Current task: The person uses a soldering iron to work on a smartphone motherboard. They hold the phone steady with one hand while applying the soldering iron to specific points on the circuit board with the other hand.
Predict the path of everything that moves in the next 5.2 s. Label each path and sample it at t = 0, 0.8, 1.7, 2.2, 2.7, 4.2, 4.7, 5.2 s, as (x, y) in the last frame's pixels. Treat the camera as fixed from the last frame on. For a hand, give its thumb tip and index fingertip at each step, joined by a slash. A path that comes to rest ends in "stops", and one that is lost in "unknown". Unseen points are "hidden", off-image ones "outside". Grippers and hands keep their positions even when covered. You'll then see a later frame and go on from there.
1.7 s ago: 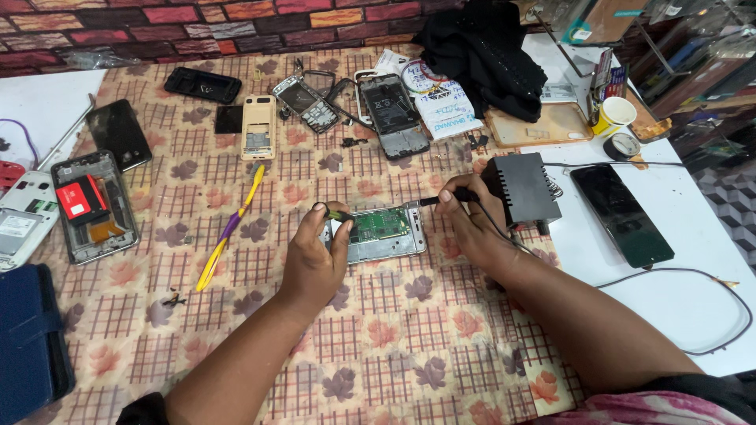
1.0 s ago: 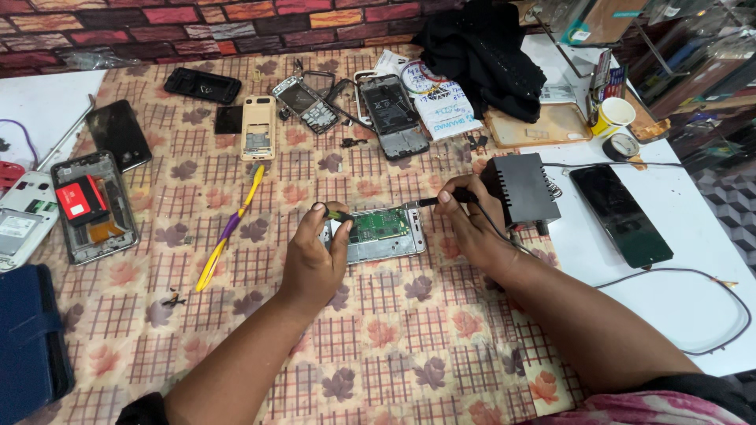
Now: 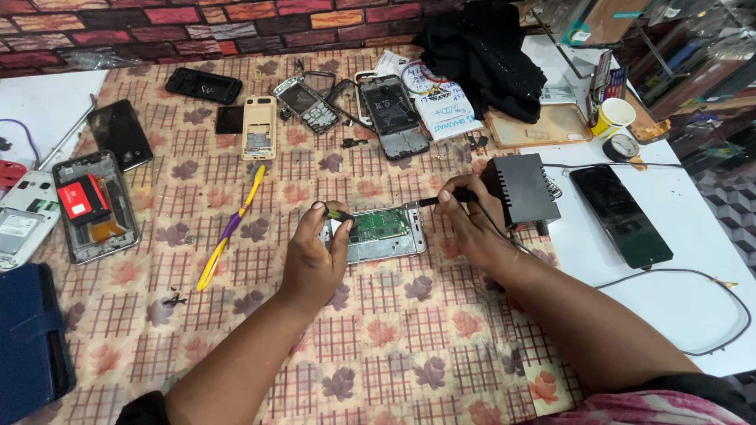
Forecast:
left hand: (347, 228)/(322, 209) (346, 228)/(326, 205) (348, 226)/(327, 204) (347, 226)/(330, 207) (348, 227)/(328, 204) (347, 225)/(328, 204) (350, 228)/(344, 216) (352, 226)/(334, 205)

